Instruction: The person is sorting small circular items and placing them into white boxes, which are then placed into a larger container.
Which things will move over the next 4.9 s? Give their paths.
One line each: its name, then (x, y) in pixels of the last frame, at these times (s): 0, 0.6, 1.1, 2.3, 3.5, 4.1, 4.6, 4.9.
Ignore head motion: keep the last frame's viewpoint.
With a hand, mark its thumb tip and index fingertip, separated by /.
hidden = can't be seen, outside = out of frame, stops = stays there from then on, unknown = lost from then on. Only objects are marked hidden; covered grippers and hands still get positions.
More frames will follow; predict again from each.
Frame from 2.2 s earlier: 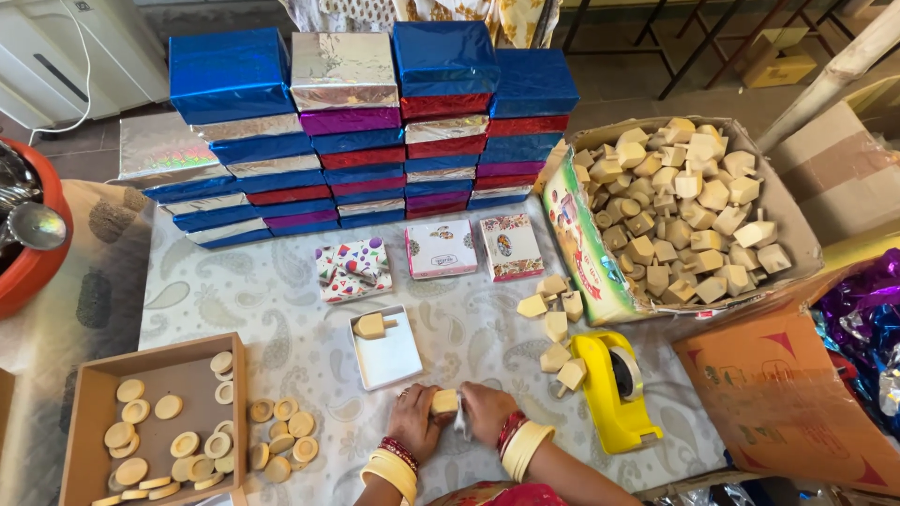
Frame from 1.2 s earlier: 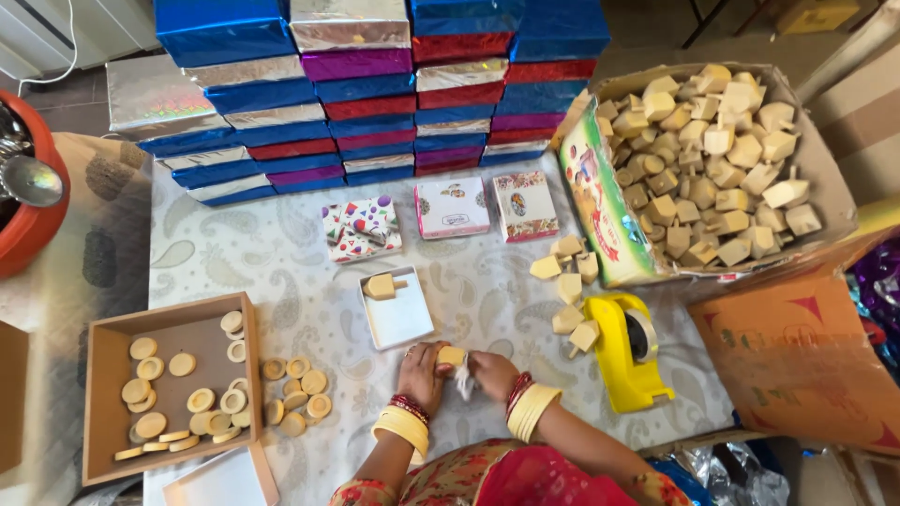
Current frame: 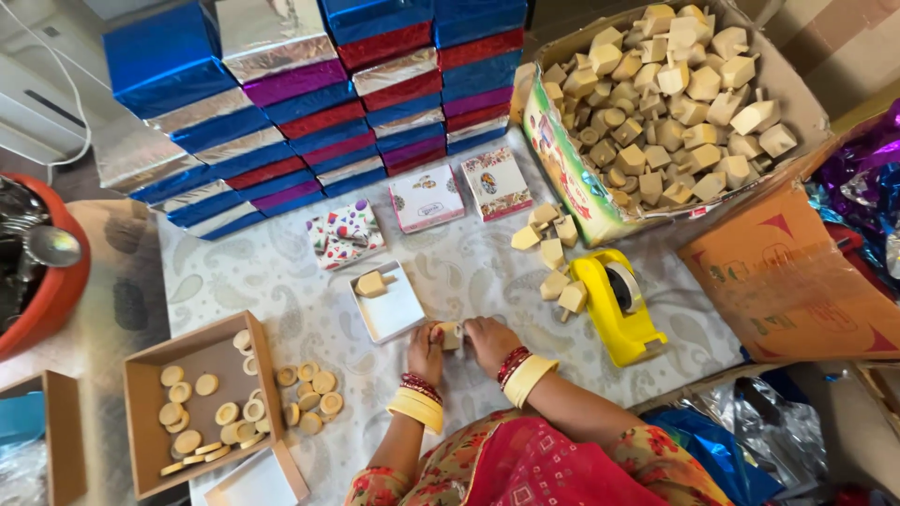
wooden spinning top: (449, 336) (445, 331) hidden (408, 301) (423, 304) stops
small white cloth: (461, 335) (461, 348) (453, 337) (497, 319) (494, 321) stops
round wooden disc: hidden hidden hidden hidden hidden hidden (372, 349) (468, 332)
left hand: (438, 331)/(440, 323) (444, 332)/(451, 320) (463, 351)/(447, 324) (411, 314)/(402, 289) (443, 322)/(417, 287) (328, 386)/(319, 374) (370, 361)/(365, 358) (457, 334)/(455, 329)
right hand: (469, 342)/(463, 326) (469, 344)/(465, 343) (459, 347)/(451, 319) (500, 318)/(500, 313) (501, 320)/(503, 313) (498, 323)/(499, 319) stops

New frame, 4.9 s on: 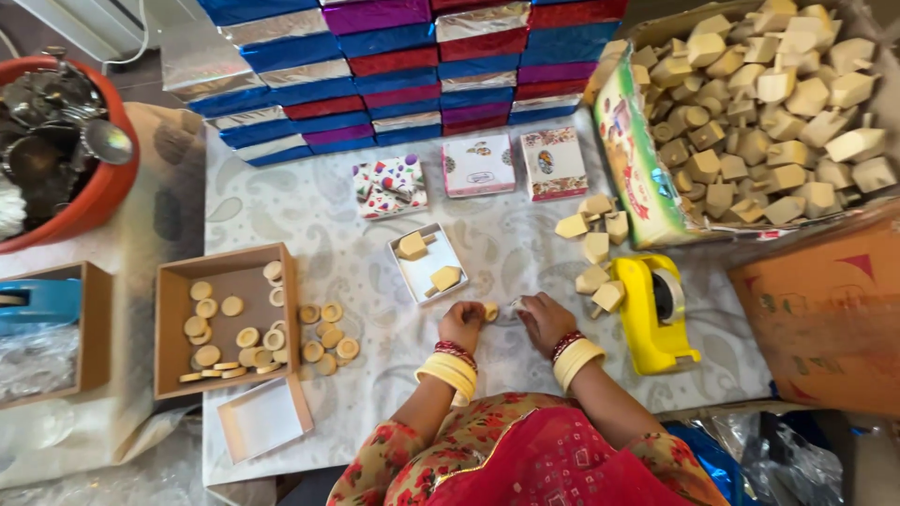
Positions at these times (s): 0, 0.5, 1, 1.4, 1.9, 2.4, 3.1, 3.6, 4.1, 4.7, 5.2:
small white cloth: (513, 308) (492, 319) (497, 313) (496, 313) (489, 308) (488, 317) (519, 298) (479, 318) (530, 279) (485, 299) (477, 313)
left hand: (477, 310)/(476, 305) (495, 328)/(488, 302) (493, 327)/(491, 303) (493, 328)/(487, 302) (489, 328)/(486, 304) (489, 332)/(483, 301) (490, 327)/(481, 301) (487, 332)/(479, 293) (487, 322)/(485, 305) (482, 318)/(466, 291) (479, 323)/(471, 293)
right hand: (521, 312)/(522, 303) (504, 323)/(495, 305) (499, 317)/(504, 304) (508, 312)/(505, 301) (500, 318)/(501, 304) (501, 321)/(495, 314) (510, 305)/(513, 291) (493, 321)/(488, 318) (534, 280)/(530, 270) (503, 303)/(492, 287) (496, 312)/(484, 300)

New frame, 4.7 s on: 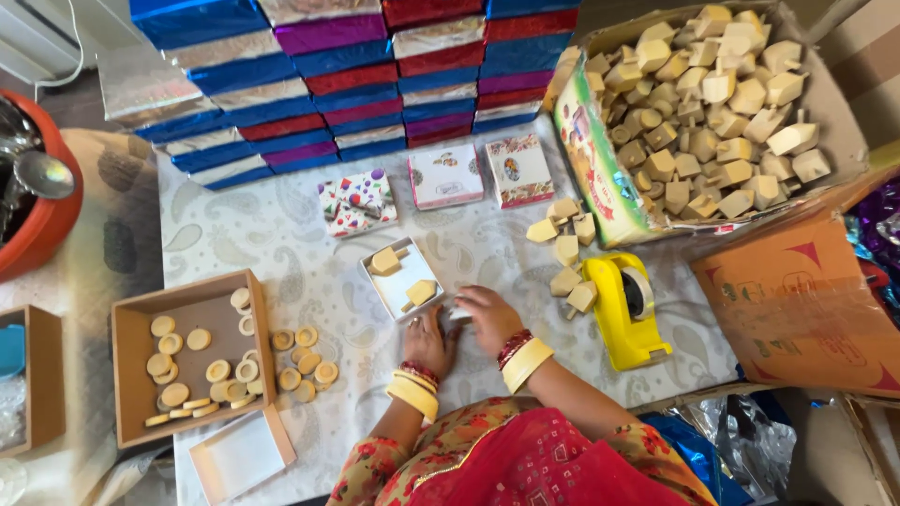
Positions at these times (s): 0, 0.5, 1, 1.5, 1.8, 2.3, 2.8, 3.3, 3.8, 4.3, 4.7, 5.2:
small white cloth: (458, 312) (452, 326) (453, 324) (462, 325) (480, 318) (459, 324) (483, 308) (451, 320) (487, 306) stops
round wooden disc: hidden hidden hidden (460, 311) (463, 317) (460, 319) (458, 321) (452, 318) (447, 314) (407, 261) (413, 268) (409, 269)
left hand: (457, 331)/(440, 305) (454, 337)/(444, 307) (459, 333)/(446, 312) (454, 334)/(448, 312) (454, 331)/(449, 317) (455, 333)/(447, 312) (455, 329)/(445, 316) (455, 329)/(444, 313) (438, 321)/(431, 305) (403, 261)/(392, 258) (408, 267)/(400, 259) (325, 309)/(310, 301)
right hand: (477, 315)/(465, 300) (470, 324)/(458, 313) (477, 329)/(459, 307) (475, 328)/(461, 317) (481, 328)/(473, 316) (475, 328)/(458, 310) (474, 317)/(475, 308) (463, 325)/(452, 307) (481, 306)/(481, 297) stops

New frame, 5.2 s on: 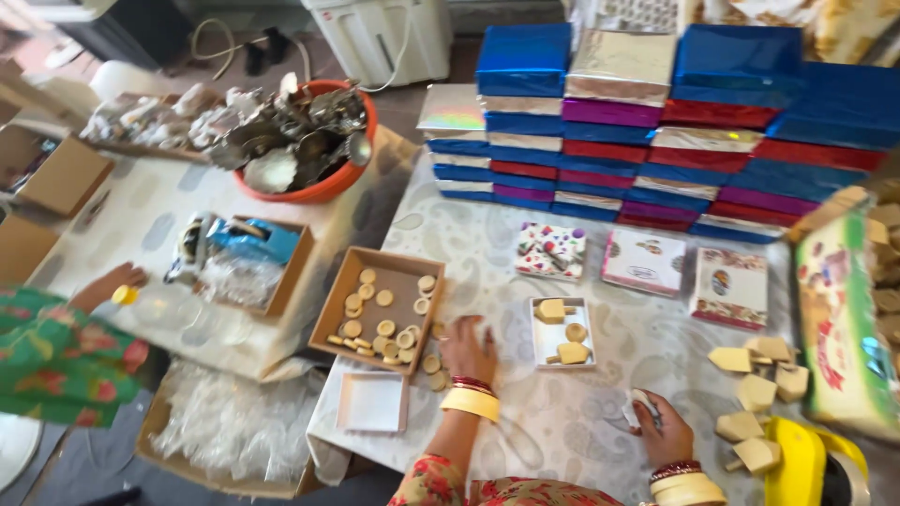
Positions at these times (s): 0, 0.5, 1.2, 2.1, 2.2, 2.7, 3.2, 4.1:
small white cloth: (631, 410) (644, 405) (636, 406) (632, 407) (632, 408) (631, 409) (634, 406) (598, 417)
left hand: (488, 332)/(480, 319) (440, 340)/(405, 325) (439, 343)/(414, 327) (458, 361)/(432, 346) (460, 364)/(434, 346) (462, 362)/(436, 350) (503, 361)/(493, 355) (594, 431)/(590, 397)
right hand: (636, 403)/(637, 393) (644, 401)/(646, 389) (636, 403)/(637, 392) (632, 405)/(632, 394) (631, 405)/(631, 395) (630, 405)/(630, 394) (633, 404)/(634, 393) (608, 420)/(601, 403)

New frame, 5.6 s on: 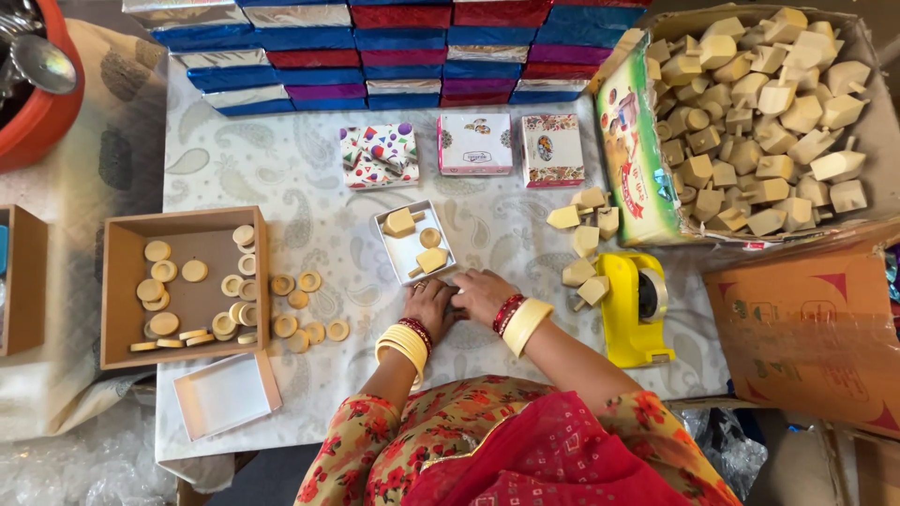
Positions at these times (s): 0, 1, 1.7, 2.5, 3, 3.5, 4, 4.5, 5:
small white cloth: (456, 295) (480, 306) (477, 304) (501, 290) (479, 294) (471, 303) (471, 299) (480, 303) (492, 284)
left hand: (464, 315)/(455, 290) (470, 320)/(470, 292) (467, 316)/(472, 294) (482, 311)/(481, 286) (465, 300)/(465, 276) (470, 315)/(468, 277) (477, 311)/(465, 270) (472, 312)/(469, 276) (461, 293)/(465, 279)
right hand: (467, 306)/(461, 304) (485, 313)/(476, 301) (488, 314)/(481, 303) (505, 288)/(499, 279) (481, 306)/(478, 281) (490, 311)/(474, 303) (489, 310)/(474, 287) (492, 313)/(483, 308) (496, 293)/(492, 277)

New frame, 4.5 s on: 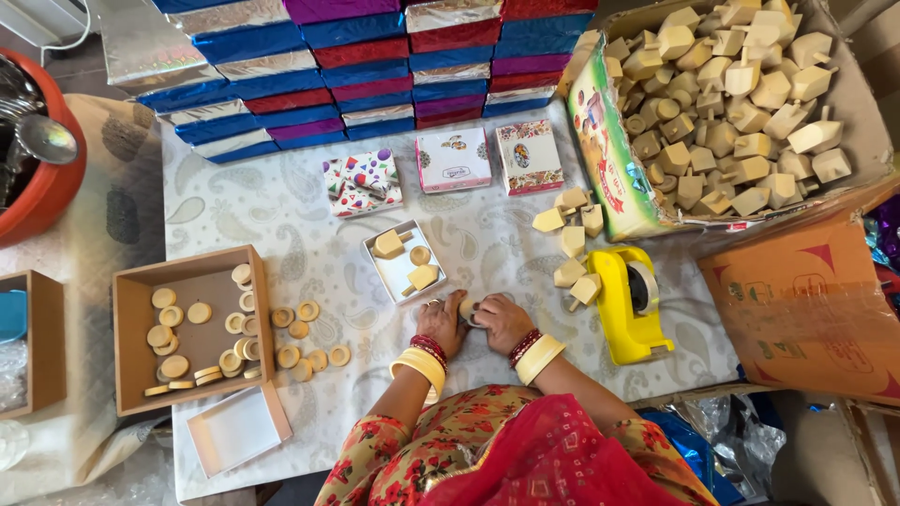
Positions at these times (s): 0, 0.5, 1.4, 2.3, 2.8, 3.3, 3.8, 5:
small white cloth: (474, 315) (482, 295) (473, 298) (479, 296) (487, 306) (487, 307) (489, 307) (490, 294)
round wooden disc: (467, 308) (460, 300) (459, 307) (463, 303) (403, 257) (390, 267) (396, 269) (391, 263)
left hand: (468, 324)/(461, 290) (456, 306)/(459, 293) (469, 311)/(469, 307) (470, 310)/(468, 305) (406, 262)/(397, 256) (382, 271)/(381, 262) (387, 270)/(399, 260) (415, 308)/(391, 285)
right hand: (486, 323)/(477, 320) (487, 303)/(481, 288) (490, 307)/(475, 286) (492, 308)/(474, 286) (487, 307)/(478, 294) (489, 307)/(480, 296) (491, 308)/(483, 295) (503, 304)/(500, 283)

